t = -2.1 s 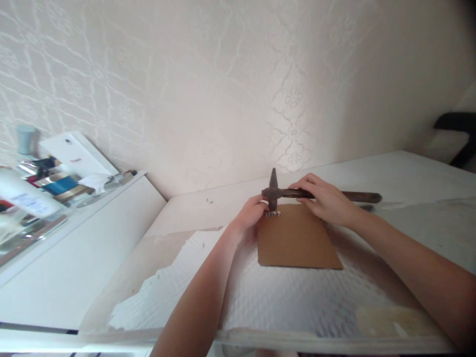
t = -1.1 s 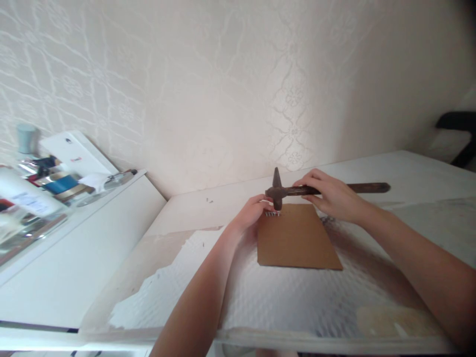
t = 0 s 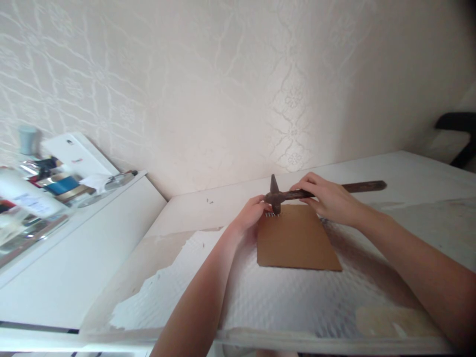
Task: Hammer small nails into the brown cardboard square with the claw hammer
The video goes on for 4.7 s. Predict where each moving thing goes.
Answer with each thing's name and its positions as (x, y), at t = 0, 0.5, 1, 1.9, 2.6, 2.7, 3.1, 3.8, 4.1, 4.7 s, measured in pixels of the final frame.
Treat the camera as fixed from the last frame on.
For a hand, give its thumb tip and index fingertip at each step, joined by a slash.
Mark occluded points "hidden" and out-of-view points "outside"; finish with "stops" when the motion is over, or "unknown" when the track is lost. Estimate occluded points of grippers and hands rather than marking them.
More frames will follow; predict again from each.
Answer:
hammer with dark wooden handle: (318, 192) (340, 191) (351, 198) stops
small metal nail: (211, 202) (211, 202) hidden hidden (238, 197) (260, 193) (286, 210) (283, 212) stops
left hand: (273, 209)/(275, 206) (269, 207)/(275, 204) (222, 198)/(222, 191) (210, 206)/(212, 204) (241, 196)/(244, 194) (257, 197)/(261, 194) (282, 212)/(288, 212) (279, 215)/(285, 215) (278, 213)/(285, 215) (275, 203)/(282, 206)
right hand: (305, 196)/(293, 194) (317, 187)/(314, 175) (327, 188)/(329, 178) (320, 189)/(321, 179) (302, 196)/(297, 194) (300, 201)/(295, 199) (301, 203)/(293, 200) (301, 204)/(293, 201) (309, 191)/(305, 185) (326, 189)/(324, 179)

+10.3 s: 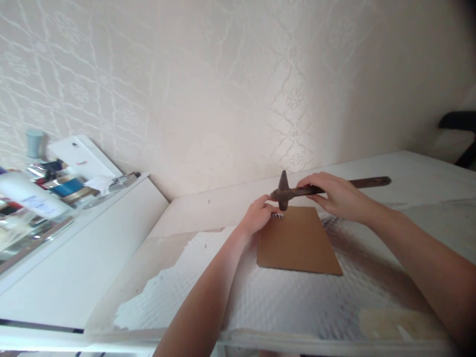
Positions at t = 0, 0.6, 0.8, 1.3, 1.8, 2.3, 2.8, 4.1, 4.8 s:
hammer with dark wooden handle: (326, 187) (325, 190) (327, 189) (360, 196) stops
small metal nail: (208, 200) (208, 200) (208, 200) (208, 200) (219, 199) (228, 198) (238, 197) (288, 210) (286, 216)
left hand: (274, 211)/(279, 202) (273, 210)/(279, 203) (272, 211)/(279, 202) (241, 198)/(246, 195) (218, 203)/(217, 204) (217, 205)/(219, 203) (238, 198)/(240, 198) (282, 217)/(289, 216) (281, 209)/(289, 217)
right hand: (310, 197)/(297, 194) (310, 198)/(297, 195) (311, 194)/(299, 190) (330, 187)/(327, 172) (330, 188)/(331, 175) (324, 187)/(325, 172) (315, 188)/(310, 177) (294, 224)/(289, 208) (323, 189)/(331, 180)

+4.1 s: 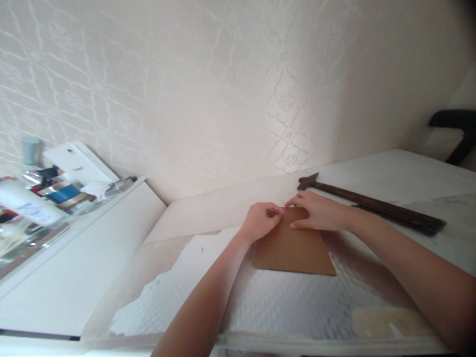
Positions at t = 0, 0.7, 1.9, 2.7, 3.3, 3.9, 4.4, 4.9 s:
hammer with dark wooden handle: (356, 198) (355, 199) (319, 185) (319, 188) (321, 189) (322, 189) (319, 195) (323, 189)
left hand: (278, 218)/(285, 217) (276, 210)/(285, 218) (272, 209)/(280, 211) (275, 212)/(280, 211) stops
right hand: (290, 225)/(286, 208) (318, 189)/(326, 180) (304, 193)/(293, 189) (304, 195)/(293, 195) (305, 197)/(293, 193) (306, 196)/(293, 191) (306, 198)/(293, 196) (306, 196)/(293, 192)

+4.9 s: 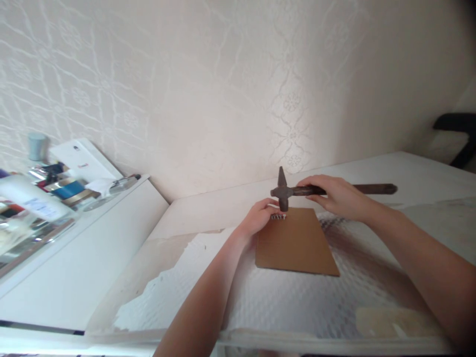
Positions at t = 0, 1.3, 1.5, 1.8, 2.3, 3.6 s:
hammer with dark wooden handle: (327, 189) (328, 189) (325, 187) (325, 188) (324, 185) (430, 191)
brown cardboard square: (293, 241) (293, 241) (293, 241) (293, 241) (293, 241) (358, 214)
left hand: (279, 212)/(283, 210) (278, 216)/(283, 210) (279, 216)/(283, 210) (280, 219)/(282, 210) (283, 220)/(281, 209) (336, 218)/(309, 191)
right hand: (309, 196)/(296, 192) (310, 197)/(299, 193) (308, 195)/(298, 191) (309, 194)/(300, 195) (308, 193)/(301, 191) (399, 174)/(403, 167)

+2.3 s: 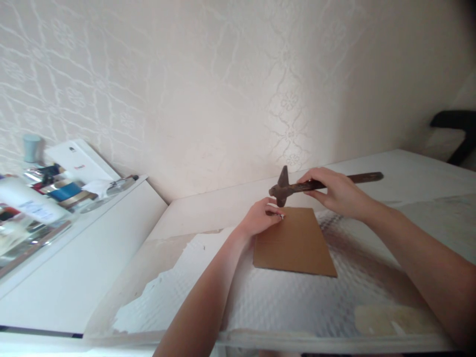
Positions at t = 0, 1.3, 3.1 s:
hammer with dark wooden handle: (323, 183) (428, 188) (466, 188)
brown cardboard square: (291, 242) (357, 212) (435, 205)
left hand: (282, 219)/(281, 208) (335, 216)/(308, 190) (44, 242)/(31, 243)
right hand: (307, 192)/(300, 189) (398, 171)/(402, 165) unknown

